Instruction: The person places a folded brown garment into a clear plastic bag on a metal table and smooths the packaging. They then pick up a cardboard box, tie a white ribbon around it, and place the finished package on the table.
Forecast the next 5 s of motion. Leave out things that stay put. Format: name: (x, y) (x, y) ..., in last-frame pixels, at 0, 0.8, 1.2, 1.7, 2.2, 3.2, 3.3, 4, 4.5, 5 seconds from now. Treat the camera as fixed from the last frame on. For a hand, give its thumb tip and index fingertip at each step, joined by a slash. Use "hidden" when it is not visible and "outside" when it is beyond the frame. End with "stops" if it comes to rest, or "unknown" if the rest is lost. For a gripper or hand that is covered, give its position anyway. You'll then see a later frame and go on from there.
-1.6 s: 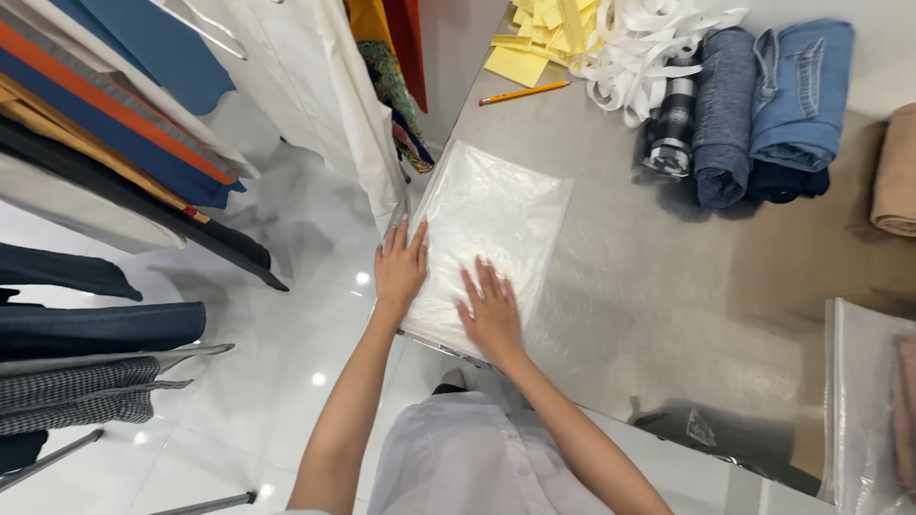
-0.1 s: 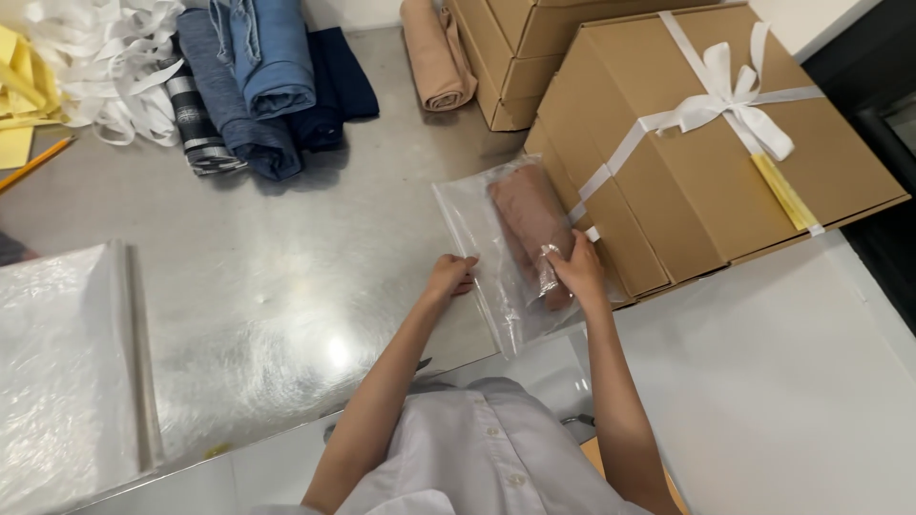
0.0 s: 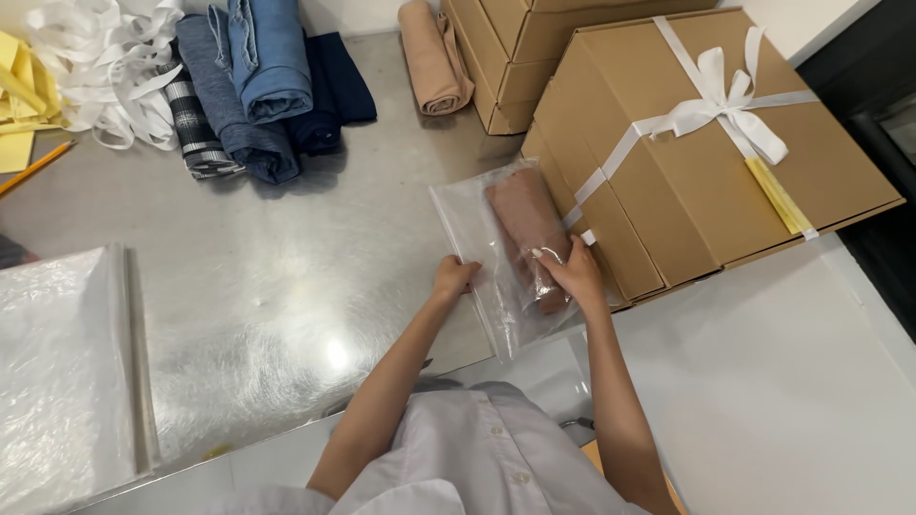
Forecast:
rolled rust-brown garment: (530, 236) (416, 239) (349, 260) (270, 286) (251, 302) stops
clear plastic zip bag: (515, 257) (422, 253) (387, 259) (356, 279) (352, 288) (352, 288) (352, 288) (330, 287) (334, 278) (337, 276)
left hand: (479, 265)/(470, 268) (395, 256)/(391, 263) (288, 266)/(351, 259) (246, 302)/(263, 312) (302, 285)/(272, 261) (373, 289)/(343, 275) (373, 286)/(343, 272) (427, 174)/(428, 170) (422, 168)/(422, 175) (351, 152)/(356, 155)
right hand: (538, 253)/(571, 236) (404, 269)/(439, 227) (367, 242)/(370, 221) (388, 281)/(388, 254) (380, 282)/(382, 254) (440, 184)/(442, 186) (429, 174)/(433, 178) (433, 173)/(427, 181) (424, 169)/(432, 180) (413, 197)/(421, 204)

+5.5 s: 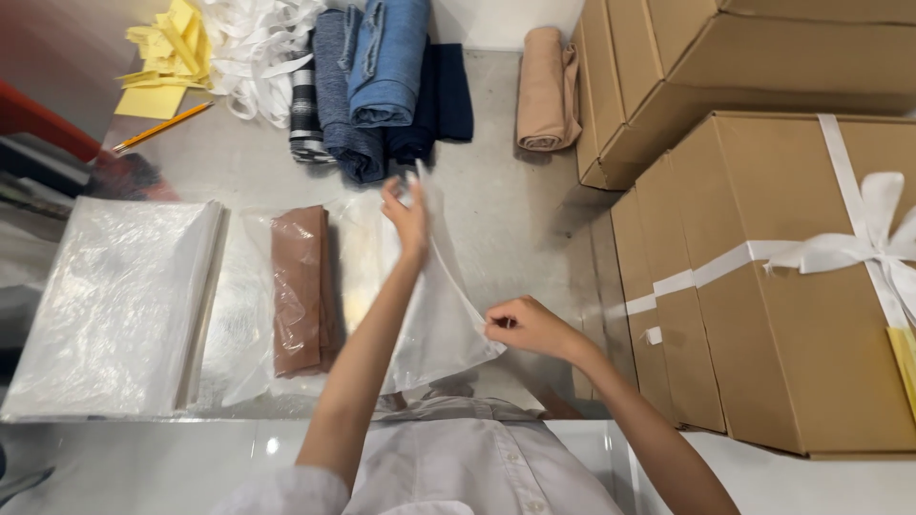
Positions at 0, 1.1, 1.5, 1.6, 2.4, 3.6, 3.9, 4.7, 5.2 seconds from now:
rolled rust-brown garment: (302, 290) (302, 290) (302, 290) (302, 290) (302, 290) (316, 292) (281, 282) (500, 287) (565, 258)
clear plastic zip bag: (365, 298) (370, 311) (365, 311) (368, 305) (407, 300) (420, 306) (422, 298) (374, 274) (348, 300)
left hand: (415, 185)/(397, 182) (451, 315)/(457, 318) (418, 302)/(425, 306) (431, 295)/(438, 303) (276, 282)/(267, 288) (274, 285)/(287, 297) (277, 265)/(287, 276) (225, 273)/(229, 281) (298, 259)/(277, 239)
right hand: (487, 331)/(508, 342) (476, 283)/(476, 283) (468, 314)/(457, 298) (447, 327)/(442, 311) (395, 289)/(400, 281) (301, 320)/(330, 290) (237, 302)/(302, 264) (507, 306)/(528, 266) (535, 288)/(589, 247)

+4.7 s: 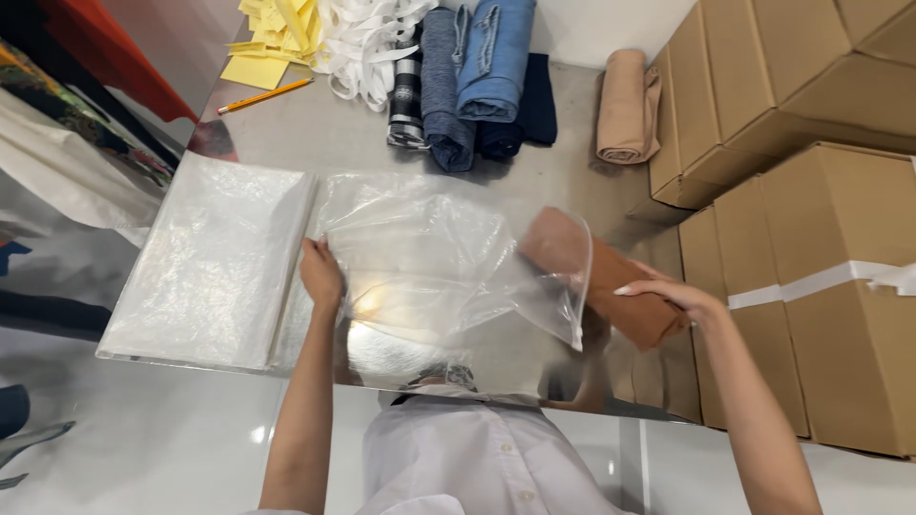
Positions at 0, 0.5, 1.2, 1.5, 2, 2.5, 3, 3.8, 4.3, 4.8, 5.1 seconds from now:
rolled rust-brown garment: (604, 278) (675, 257) (599, 154) (600, 112) (596, 99) (601, 92) (596, 104) stops
clear plastic zip bag: (444, 260) (433, 278) stops
left hand: (320, 239)/(320, 247) (401, 232)/(386, 211) (531, 192)/(526, 185) (593, 126)/(563, 135) (608, 92)/(574, 101) (607, 80)/(581, 90) (586, 109)/(567, 107) (505, 263)/(507, 244) (471, 268)/(458, 247) (435, 230)/(430, 205) (380, 207)/(369, 187)
right hand: (619, 294)/(626, 263) (645, 280)/(689, 250) (591, 174)/(627, 161) (585, 153)/(617, 125) (614, 134)/(614, 117) (614, 161)/(620, 134) (621, 159)/(630, 133) (702, 243)/(707, 235) (524, 231)/(526, 218) (476, 266)/(475, 244) (525, 256)/(538, 237)

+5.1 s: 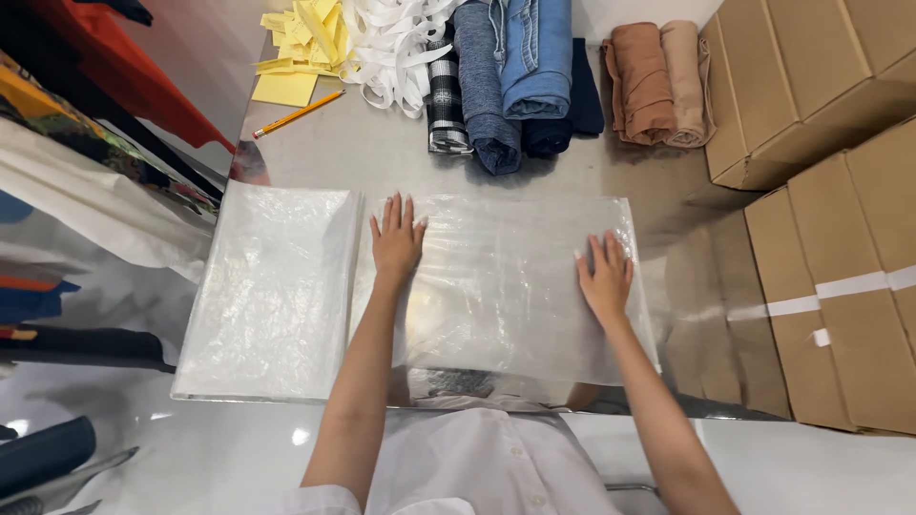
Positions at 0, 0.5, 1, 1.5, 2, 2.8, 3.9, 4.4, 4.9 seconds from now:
clear plastic zip bag: (501, 289) (518, 298) (526, 298) (533, 287) (530, 285) (521, 292) (530, 299) (525, 292) (521, 298)
left hand: (426, 221)/(411, 200) (396, 237)/(369, 226) (403, 243)/(404, 244) (410, 242)/(408, 242) (400, 247)/(403, 237) (468, 231)/(450, 208) (396, 310)/(391, 311) (401, 303)/(396, 309) (546, 319)/(544, 284)
right hand: (579, 257)/(589, 236) (442, 237)/(435, 212) (429, 203)/(426, 184) (410, 189)/(407, 182) (512, 225)/(513, 201) (606, 234)/(619, 211) (478, 292)/(469, 267) (607, 311)/(618, 286) (604, 312)/(618, 288)

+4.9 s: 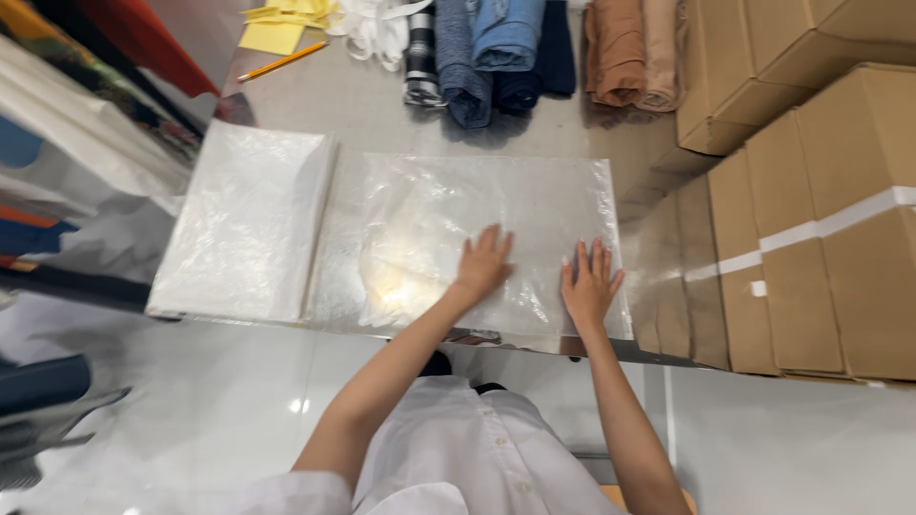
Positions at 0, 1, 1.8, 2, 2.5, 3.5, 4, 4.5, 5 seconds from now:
clear plastic zip bag: (490, 246) (490, 246) (490, 246) (490, 246) (490, 246) (490, 246) (504, 245) (547, 240) (541, 248)
left hand: (510, 268)/(511, 235) (400, 216)/(391, 198) (397, 175)/(379, 157) (443, 210)/(423, 184) (397, 251)/(371, 234) (380, 287)/(353, 269) (442, 205)/(438, 205) (558, 240)/(566, 221) (501, 251)/(487, 245)
right hand: (566, 264)/(580, 241) (470, 210)/(473, 186) (571, 212)/(582, 191) (571, 209)/(581, 190) (573, 211)/(583, 190) (465, 286)/(464, 257) (577, 247)/(575, 241) (612, 243)/(603, 248) (606, 254)/(614, 261)

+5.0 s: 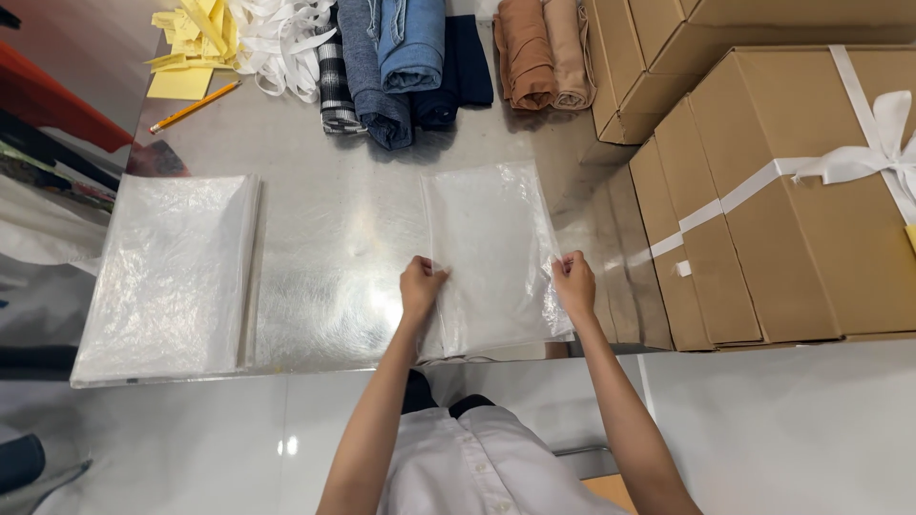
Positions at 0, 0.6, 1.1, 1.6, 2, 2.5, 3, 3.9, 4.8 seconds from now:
clear plastic zip bag: (491, 262) (472, 276) (426, 280) (234, 271) (225, 277) (213, 273) (214, 269) (219, 270) (218, 260)
left hand: (448, 272)/(434, 268) (421, 292)/(419, 293) (402, 274)/(402, 265) (129, 276)/(144, 252) (146, 272)/(141, 270) (120, 274)/(120, 269) (111, 273)/(111, 250) (141, 266)/(119, 244) (113, 241)/(118, 240)
right hand: (552, 261)/(561, 265) (541, 271)/(537, 278) (489, 273)/(496, 269) (286, 268)/(288, 268) (249, 269)/(279, 259) (233, 273)/(245, 259) (242, 271)/(260, 258) (218, 230)/(226, 198) (250, 257)/(267, 257)

